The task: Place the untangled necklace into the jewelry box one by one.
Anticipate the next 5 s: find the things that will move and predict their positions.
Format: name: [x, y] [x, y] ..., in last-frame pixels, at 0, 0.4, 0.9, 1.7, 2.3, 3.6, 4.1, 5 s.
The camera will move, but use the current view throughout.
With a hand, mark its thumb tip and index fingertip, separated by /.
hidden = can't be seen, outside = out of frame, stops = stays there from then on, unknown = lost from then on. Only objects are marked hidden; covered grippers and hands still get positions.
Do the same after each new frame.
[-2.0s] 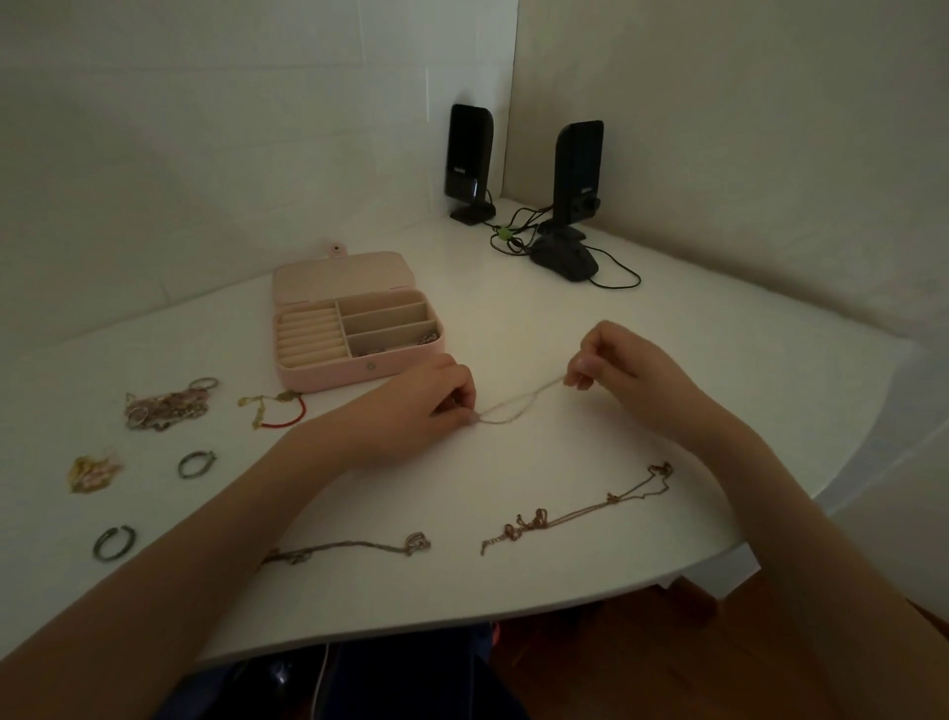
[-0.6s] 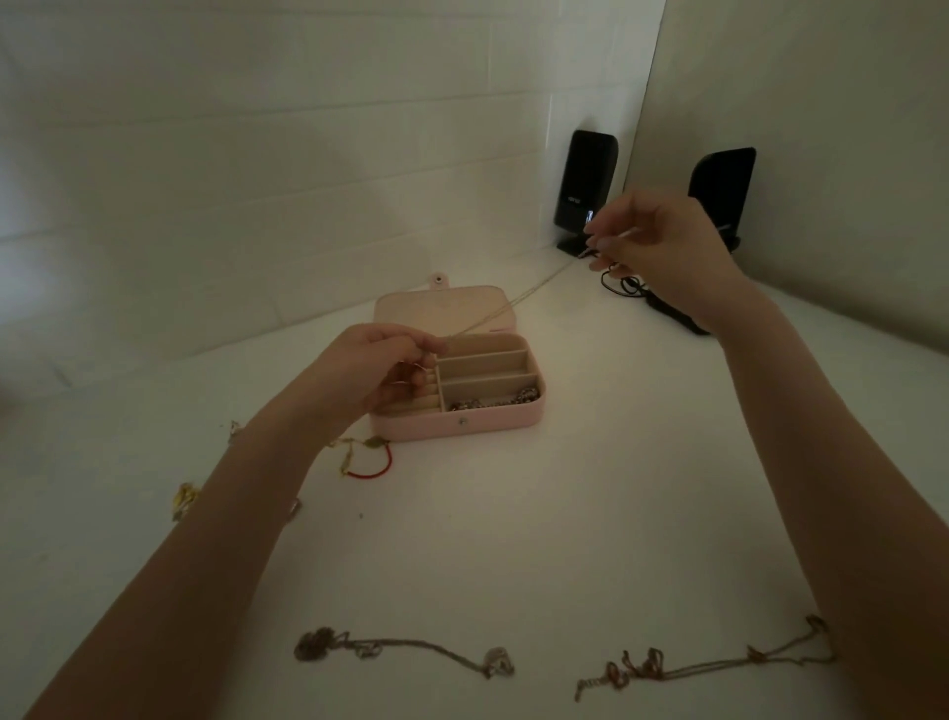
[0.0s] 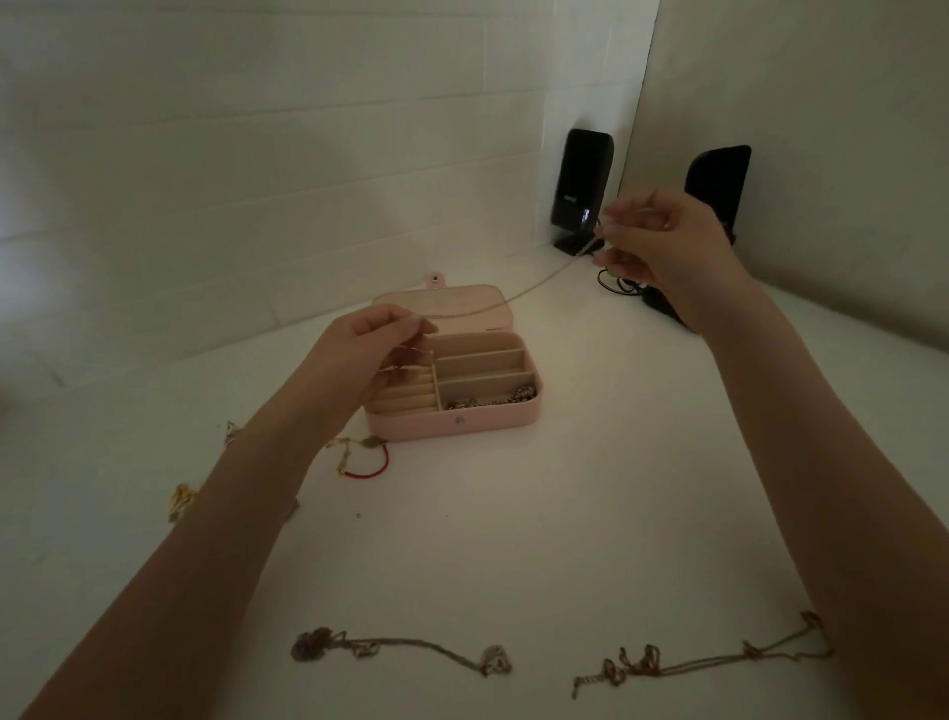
thin light chain necklace: [516, 295] [492, 300] [509, 308] [505, 302] [486, 309] [490, 358] hidden hidden
left hand: [418, 319]/[434, 333] [430, 311]/[446, 311] [417, 303]/[424, 305] [470, 338]/[467, 345] [478, 350]/[468, 350] [479, 385]/[478, 377] [471, 386]/[478, 386] [461, 490]/[469, 480]
right hand: [605, 233]/[606, 215] [534, 251]/[528, 232] [568, 234]/[562, 213] [537, 222]/[541, 204] [508, 254]/[510, 235] [493, 377]/[480, 351] [504, 390]/[498, 370] [468, 644]/[472, 623]

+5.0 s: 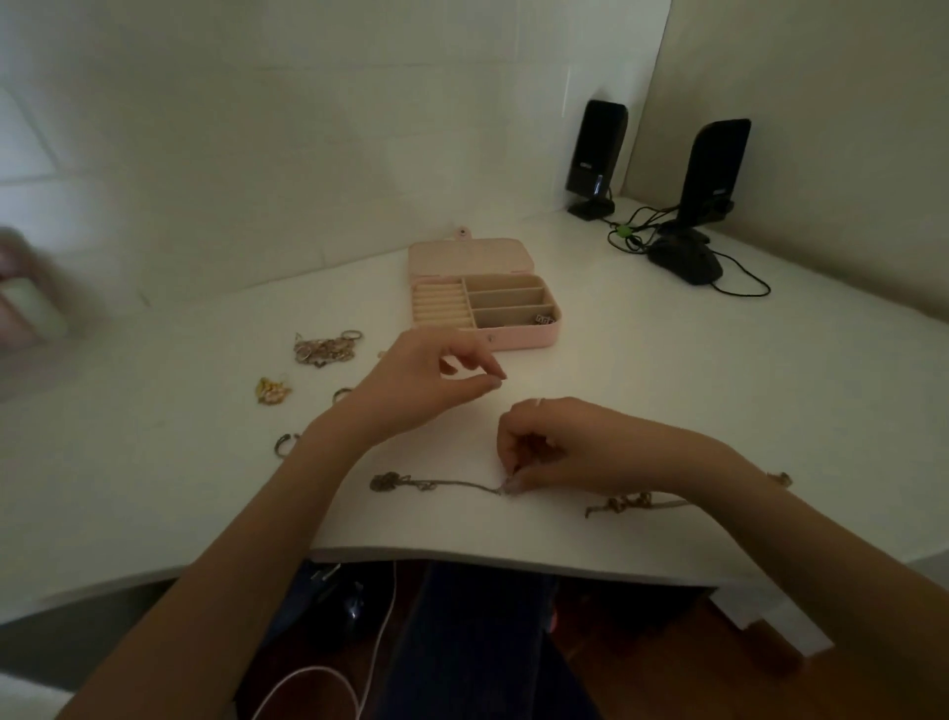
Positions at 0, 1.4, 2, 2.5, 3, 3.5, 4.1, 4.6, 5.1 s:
dark silver pendant necklace: [442, 482] [537, 255] [548, 300] [530, 301] [536, 258] [516, 305] [527, 323] hidden hidden
left hand: [498, 379]/[504, 372] [449, 204]/[459, 217] [513, 270]/[518, 282] [516, 302]/[493, 310] [512, 274]/[518, 278] [487, 297]/[487, 297] [512, 315]/[523, 327] [622, 452]/[631, 415] [637, 472]/[634, 457]
right hand: [504, 486]/[508, 471] [584, 203]/[584, 206] [576, 229]/[578, 234] [561, 239]/[563, 244] [564, 242]/[573, 242] [545, 289]/[559, 283] [540, 309]/[545, 306] [578, 275]/[587, 280] [628, 273]/[628, 273]

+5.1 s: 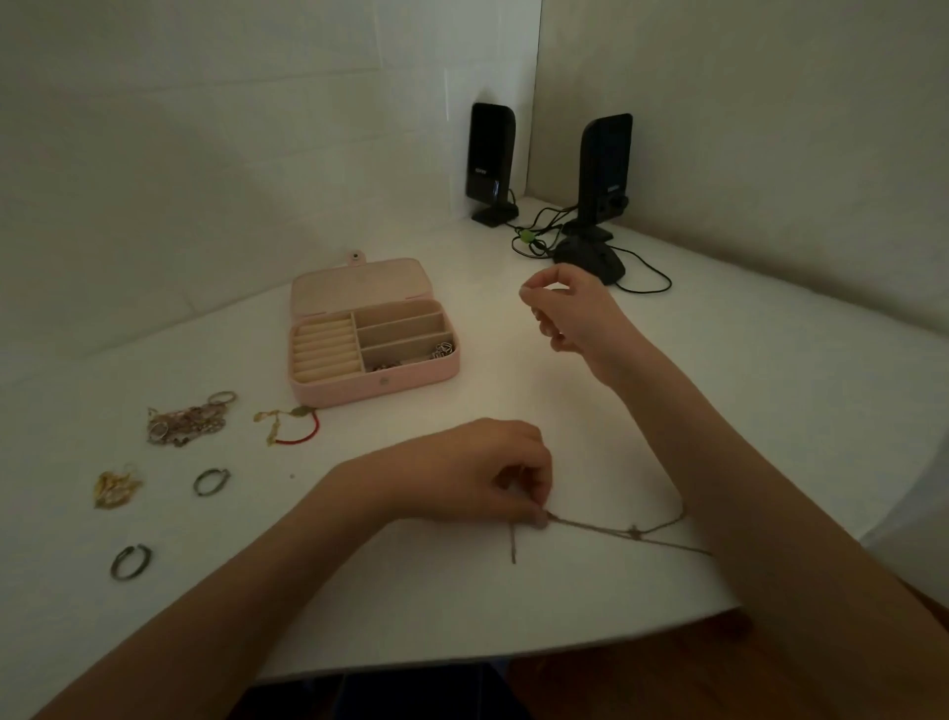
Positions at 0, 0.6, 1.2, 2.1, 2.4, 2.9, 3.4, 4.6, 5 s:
rose-gold necklace with small charms: [601, 528] [548, 481] [484, 414] [486, 329] [496, 319] [444, 270] [408, 261] [384, 336] [386, 311]
left hand: [548, 515]/[542, 499] [470, 422]/[474, 412] [428, 367]/[454, 367] [366, 327]/[411, 317] [390, 346]/[426, 350] [361, 278]/[380, 274] [329, 254]/[330, 246] [400, 293]/[397, 285] [370, 288]/[373, 281]
right hand: [521, 291]/[523, 290] [505, 452]/[497, 441] [516, 381]/[528, 382] [529, 334]/[523, 345] [555, 309]/[544, 318] [532, 285]/[515, 283] [461, 223]/[443, 223] [375, 271]/[371, 271] [403, 243]/[400, 249]

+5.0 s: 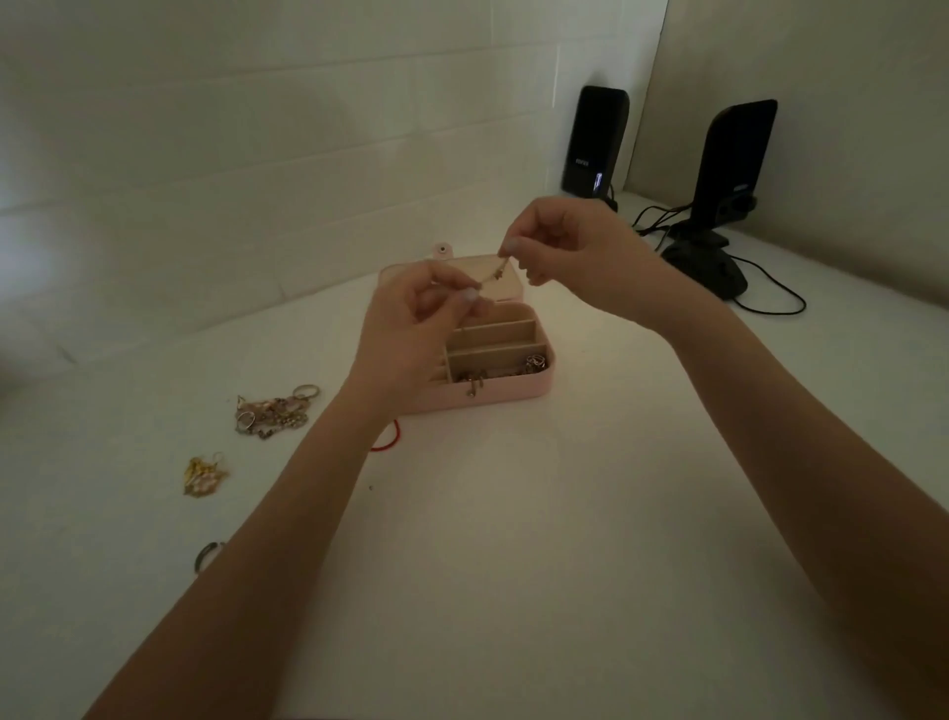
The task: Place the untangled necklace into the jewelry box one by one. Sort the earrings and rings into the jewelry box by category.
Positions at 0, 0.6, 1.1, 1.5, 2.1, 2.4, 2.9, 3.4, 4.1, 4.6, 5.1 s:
rose-gold necklace with small charms: [482, 319] [485, 326] [504, 366] [508, 367] hidden hidden hidden hidden hidden hidden hidden
pink jewelry box: [463, 344] [463, 344] [463, 344] [463, 344] [463, 344] [459, 342] [462, 347] [466, 343] [512, 394] [509, 405] [507, 412]
left hand: [468, 293]/[473, 286] [470, 323]/[475, 321] [479, 365]/[483, 362] [501, 358]/[465, 391] [427, 349]/[427, 358] [366, 391]/[372, 372] [389, 418]/[382, 408] [445, 420]/[451, 384] [490, 479]/[494, 448] [450, 472]/[466, 446] [336, 476]/[355, 430]
right hand: [509, 245]/[505, 251] [509, 293]/[505, 298] [524, 354]/[512, 353] [539, 341]/[512, 366] [464, 355]/[442, 322] [447, 399]/[433, 337] [504, 322]/[474, 290] [514, 340]/[496, 338] [559, 371]/[541, 370] [548, 395]/[535, 376] [352, 510]/[365, 444]

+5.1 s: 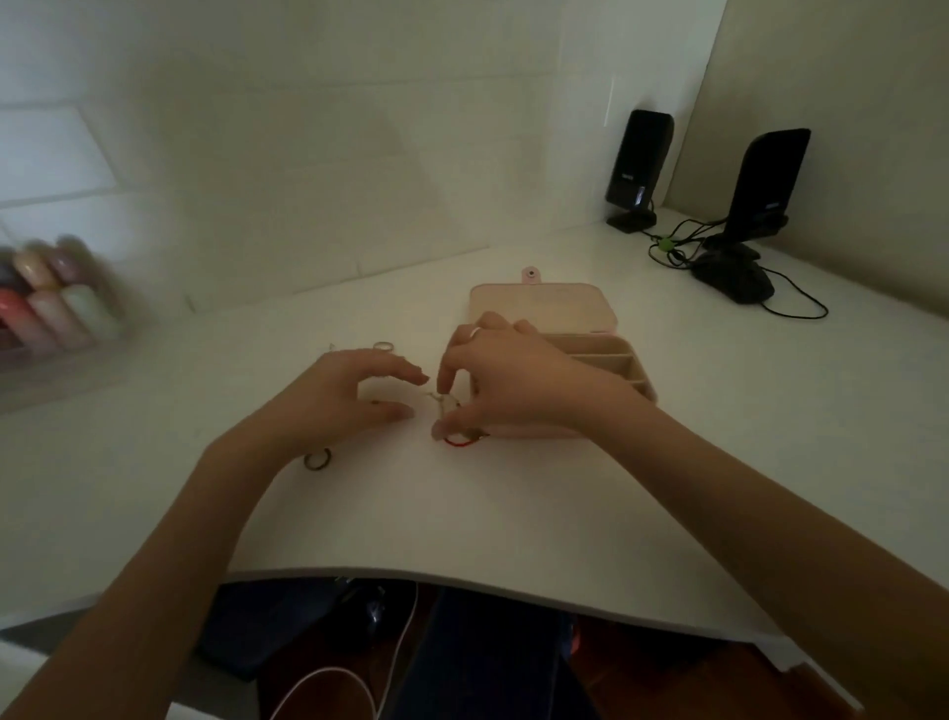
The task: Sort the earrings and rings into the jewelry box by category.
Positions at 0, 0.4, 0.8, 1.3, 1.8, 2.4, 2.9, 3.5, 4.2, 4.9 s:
red cord bracelet with gold clasp: [458, 423] [457, 424] [445, 414] [463, 368] [595, 335] [593, 369] hidden hidden hidden hidden
pale beaded gold bracelet: [355, 361] [355, 361] [355, 361] [355, 361] [355, 361] [355, 361] [355, 361] [353, 355] [353, 352] [360, 325]
small gold hook earring: hidden hidden hidden hidden hidden hidden hidden hidden [391, 335] [396, 362]
left hand: [412, 408]/[429, 373] [445, 413]/[454, 410] [422, 394]/[431, 394] [449, 358]/[468, 352] [578, 336]/[584, 331] [555, 348]/[569, 348] [333, 370]/[349, 353] [338, 355]/[340, 351] [344, 338]/[342, 335] [358, 294]/[356, 299]
right hand: [428, 429]/[435, 386] [453, 451]/[455, 404] [446, 432]/[452, 419] [469, 346]/[476, 346] [617, 348]/[605, 332] [626, 359]/[613, 354] [418, 360]/[411, 345] [364, 354]/[372, 347] [391, 321]/[391, 328] [364, 316]/[364, 330]

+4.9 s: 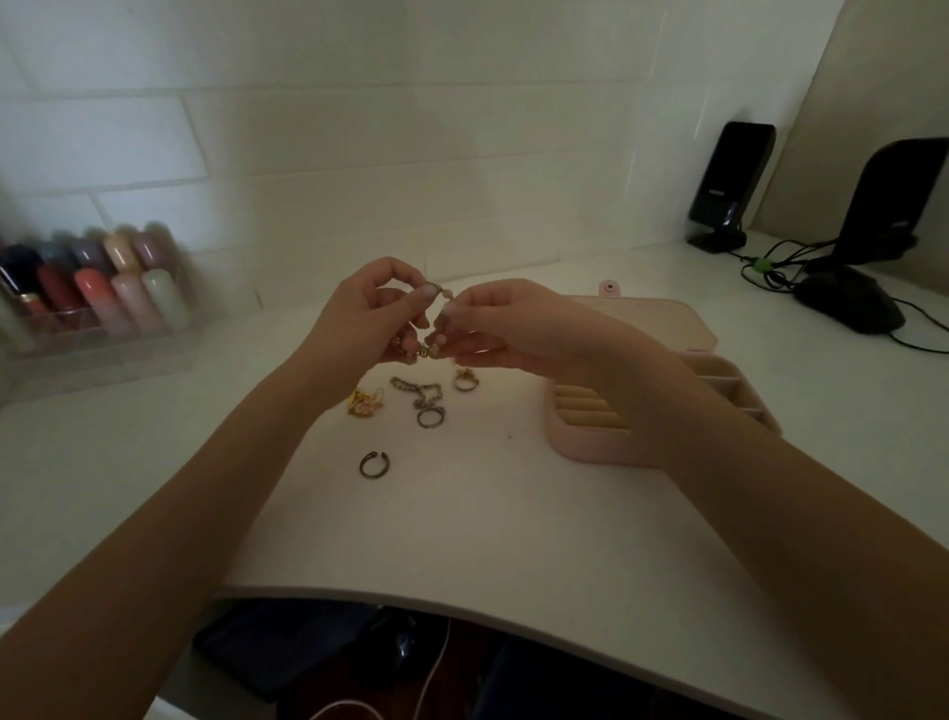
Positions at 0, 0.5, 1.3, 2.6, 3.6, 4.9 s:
pale beaded gold bracelet: [433, 322] [629, 322] [696, 395] [699, 394] [699, 394] hidden
silver link bracelet: [418, 392] [418, 392] [418, 392] hidden [417, 394] [690, 393]
left hand: [433, 289]/[432, 295] [609, 332]/[598, 306] [673, 383]/[660, 381] [544, 322]/[574, 326] [407, 374]/[406, 373] [635, 376]/[659, 378]
right hand: [439, 313]/[438, 328] [654, 315]/[644, 307] [718, 392]/[717, 392] [643, 339]/[637, 328] [421, 376]/[428, 377] [713, 391]/[711, 392]

